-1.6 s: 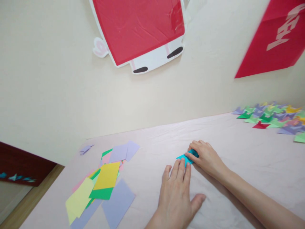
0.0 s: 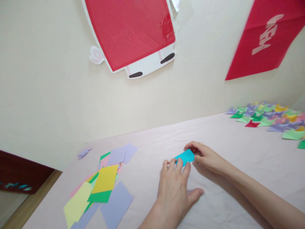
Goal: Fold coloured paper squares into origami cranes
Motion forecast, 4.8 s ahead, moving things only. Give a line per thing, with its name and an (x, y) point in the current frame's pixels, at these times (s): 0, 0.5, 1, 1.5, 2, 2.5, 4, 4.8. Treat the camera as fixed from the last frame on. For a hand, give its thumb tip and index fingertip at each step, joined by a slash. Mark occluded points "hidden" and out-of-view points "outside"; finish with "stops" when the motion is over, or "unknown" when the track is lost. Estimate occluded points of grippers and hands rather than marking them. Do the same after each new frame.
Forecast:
turquoise origami paper: (184, 158) (185, 158) (186, 162) (187, 163) (186, 163) (182, 162) stops
left hand: (205, 190)/(191, 164) (194, 185)/(184, 171) (175, 173)/(175, 157) (181, 161)/(185, 160) (182, 174)/(187, 177) (198, 195)/(188, 168) (205, 194)/(188, 167) (206, 195)/(187, 169)
right hand: (195, 157)/(185, 151) (192, 159)/(184, 152) (197, 163)/(186, 149) (194, 172)/(188, 171) (199, 171)/(194, 172) (182, 156)/(186, 159) (182, 157)/(181, 153) (190, 163)/(183, 160)

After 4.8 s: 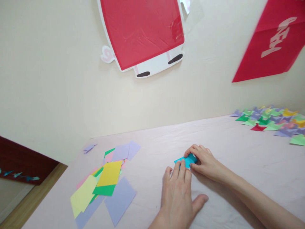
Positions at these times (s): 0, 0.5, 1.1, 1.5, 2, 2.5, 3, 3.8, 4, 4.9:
turquoise origami paper: (186, 162) (186, 161) (185, 162) (188, 163) (180, 156) (176, 158) (177, 164) (176, 160) stops
left hand: (208, 195)/(190, 169) (209, 195)/(193, 167) (192, 193)/(181, 176) (185, 180)/(172, 151) (178, 158)/(176, 159) (172, 153)/(165, 145) (176, 154)/(173, 152) (176, 155)/(176, 158) (175, 154)/(175, 157) (174, 153)/(174, 156)
right hand: (193, 163)/(186, 159) (196, 161)/(186, 153) (195, 163)/(185, 152) (194, 162)/(187, 152) (190, 156)/(185, 145) (184, 157)/(179, 153) (183, 161)/(180, 165) (182, 156)/(181, 158) (182, 155)/(181, 153) (183, 156)/(183, 154)

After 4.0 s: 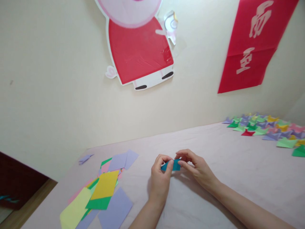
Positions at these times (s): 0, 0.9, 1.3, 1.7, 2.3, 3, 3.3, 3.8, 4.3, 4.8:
turquoise origami paper: (173, 165) (172, 164) (171, 165) (174, 165) (174, 166) (176, 154) (178, 157) (178, 161) (179, 167) (176, 164)
left hand: (172, 160)/(172, 163) (171, 159)/(171, 162) (169, 158)/(171, 162) (172, 160)/(173, 163) (171, 160)/(172, 163) (176, 161)/(177, 165) (173, 162)/(175, 166) (174, 164)/(178, 165) (176, 162)/(176, 166) (180, 165)/(177, 163)
right hand: (179, 161)/(177, 158) (179, 161)/(179, 159) (179, 163)/(177, 162) (178, 161)/(179, 164) (179, 161)/(178, 159) (180, 163)/(180, 169) (181, 163)/(175, 159) (179, 162)/(176, 163) (177, 163)/(181, 168) (177, 161)/(178, 163)

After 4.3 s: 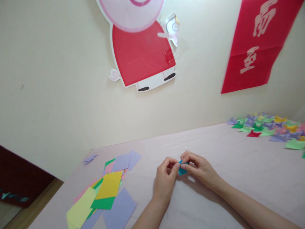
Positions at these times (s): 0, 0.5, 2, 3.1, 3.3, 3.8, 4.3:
turquoise origami paper: (183, 168) (179, 165) (186, 178) (186, 177) (187, 177) (188, 178) (187, 179)
left hand: (179, 164)/(179, 167) (183, 166)/(181, 165) (184, 192)/(190, 185) (193, 214)/(190, 185) (193, 212)/(192, 182) (192, 211)/(191, 190) (192, 209)/(189, 193)
right hand: (181, 164)/(184, 169) (180, 162)/(182, 165) (182, 168)/(179, 167) (191, 176)/(189, 180) (192, 171)/(189, 177) (190, 177)/(190, 184) (188, 177)/(191, 178)

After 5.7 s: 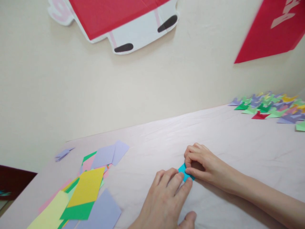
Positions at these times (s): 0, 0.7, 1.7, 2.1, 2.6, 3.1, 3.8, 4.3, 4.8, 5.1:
turquoise origami paper: (185, 172) (186, 173) (187, 174) (186, 173) (186, 172) (188, 173) (190, 184) stops
left hand: (195, 213)/(193, 183) (192, 211)/(192, 183) (194, 210)/(193, 185) (196, 213)/(192, 185) (199, 213)/(191, 185) (201, 219)/(191, 184) (188, 194)/(194, 182) (192, 198)/(186, 187) (186, 195)/(185, 187) (182, 185)/(183, 189)
right hand: (184, 168)/(189, 172) (185, 168)/(190, 172) (187, 164)/(189, 169) (190, 172)/(187, 167) (194, 175)/(185, 166) (195, 162)/(186, 160) (193, 173)/(192, 175) (195, 182)/(192, 188) (198, 187)/(194, 188) (191, 181)/(195, 189)

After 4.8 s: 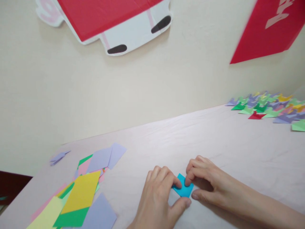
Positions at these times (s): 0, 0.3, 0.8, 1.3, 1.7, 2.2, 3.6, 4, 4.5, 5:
turquoise origami paper: (183, 187) (184, 187) (184, 186) (185, 186) (185, 187) (185, 185) (183, 188) (183, 187) (185, 190) (189, 180)
left hand: (183, 199)/(181, 191) (179, 188)/(180, 192) (175, 184)/(179, 189) (176, 184)/(180, 187) (177, 185)/(180, 187) (176, 184)/(181, 185) (174, 196)/(183, 187) (182, 191)/(184, 178) (178, 188)/(185, 193) (179, 194)/(190, 187)
right hand: (195, 190)/(190, 191) (188, 184)/(192, 192) (189, 182)/(192, 189) (191, 180)/(189, 186) (189, 183)/(189, 186) (191, 185)/(188, 187) (194, 182)/(188, 186) (194, 181)/(188, 186) (189, 185)/(190, 190) (193, 177)/(187, 180)

